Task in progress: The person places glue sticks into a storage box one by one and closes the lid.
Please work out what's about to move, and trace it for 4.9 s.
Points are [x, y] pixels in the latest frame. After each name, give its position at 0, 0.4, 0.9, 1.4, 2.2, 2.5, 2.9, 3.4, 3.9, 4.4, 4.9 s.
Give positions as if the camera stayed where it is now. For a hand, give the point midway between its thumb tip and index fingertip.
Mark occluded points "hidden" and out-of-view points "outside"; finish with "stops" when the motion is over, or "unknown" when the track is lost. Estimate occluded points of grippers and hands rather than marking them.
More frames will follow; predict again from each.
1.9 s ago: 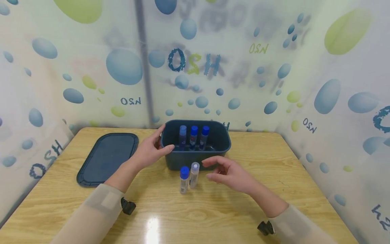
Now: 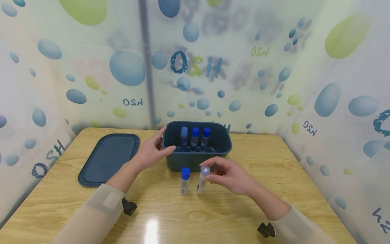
glue stick with pale clear cap: [204, 179] [207, 182] [211, 174] [210, 156] [202, 132] [193, 135] [184, 138] [182, 139] [182, 143] stops
right hand: [200, 172] [205, 174] [209, 164] [209, 146] [199, 120] [190, 124] [180, 127] [177, 129] [177, 135] stops

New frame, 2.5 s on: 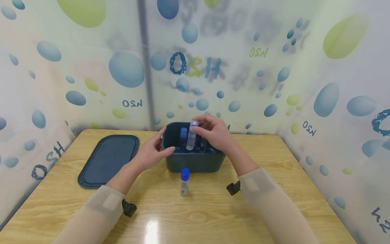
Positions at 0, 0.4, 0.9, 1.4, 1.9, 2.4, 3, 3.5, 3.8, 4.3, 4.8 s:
glue stick with pale clear cap: [192, 136] [184, 138] [181, 139] [181, 144] stops
right hand: [189, 125] [179, 128] [176, 130] [176, 136] [176, 139] [176, 138] [177, 137] [178, 134] [178, 129] [185, 129] [197, 145]

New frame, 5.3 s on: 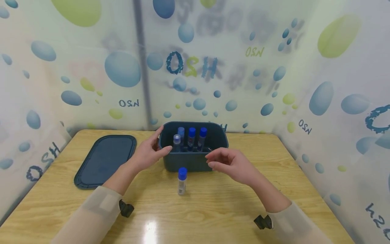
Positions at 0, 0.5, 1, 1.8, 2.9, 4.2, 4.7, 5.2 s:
glue stick with blue cap: [182, 181] [182, 181] [182, 181] [182, 181] [189, 181] [206, 137] [201, 132] [193, 135]
right hand: [205, 162] [202, 171] [188, 174] [179, 174] [185, 174] [206, 126] [200, 121] [191, 125]

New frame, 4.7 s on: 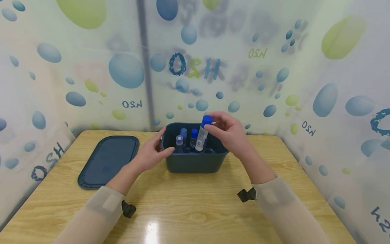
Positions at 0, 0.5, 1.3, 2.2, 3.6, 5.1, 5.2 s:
glue stick with blue cap: [204, 133] [196, 136] [190, 139] [191, 144] stops
right hand: [202, 122] [194, 126] [188, 130] [188, 138] [188, 141] [191, 130] [191, 128]

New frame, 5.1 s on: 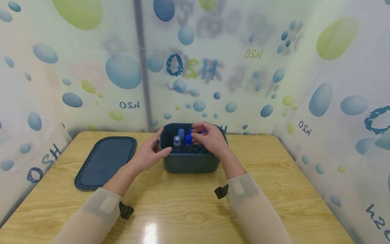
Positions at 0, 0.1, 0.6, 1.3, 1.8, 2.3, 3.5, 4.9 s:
left hand: [164, 138] [164, 138] [164, 137] [164, 137] [164, 138] [164, 138] [152, 143] [75, 179]
right hand: [188, 131] [188, 128] [200, 127] [224, 138] [219, 141] stops

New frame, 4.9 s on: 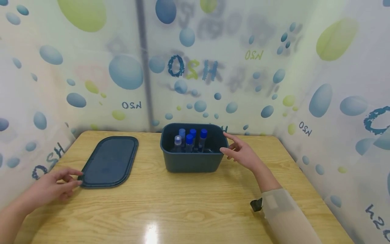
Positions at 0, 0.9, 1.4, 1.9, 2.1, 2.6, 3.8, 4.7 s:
dark blue storage box lid: [110, 162] [110, 162] [110, 163] [107, 163] [106, 161] [105, 157] [104, 155] [110, 134]
left hand: [79, 177] [77, 180] [76, 180] [73, 178] [73, 176] [73, 165] [77, 159] [80, 141]

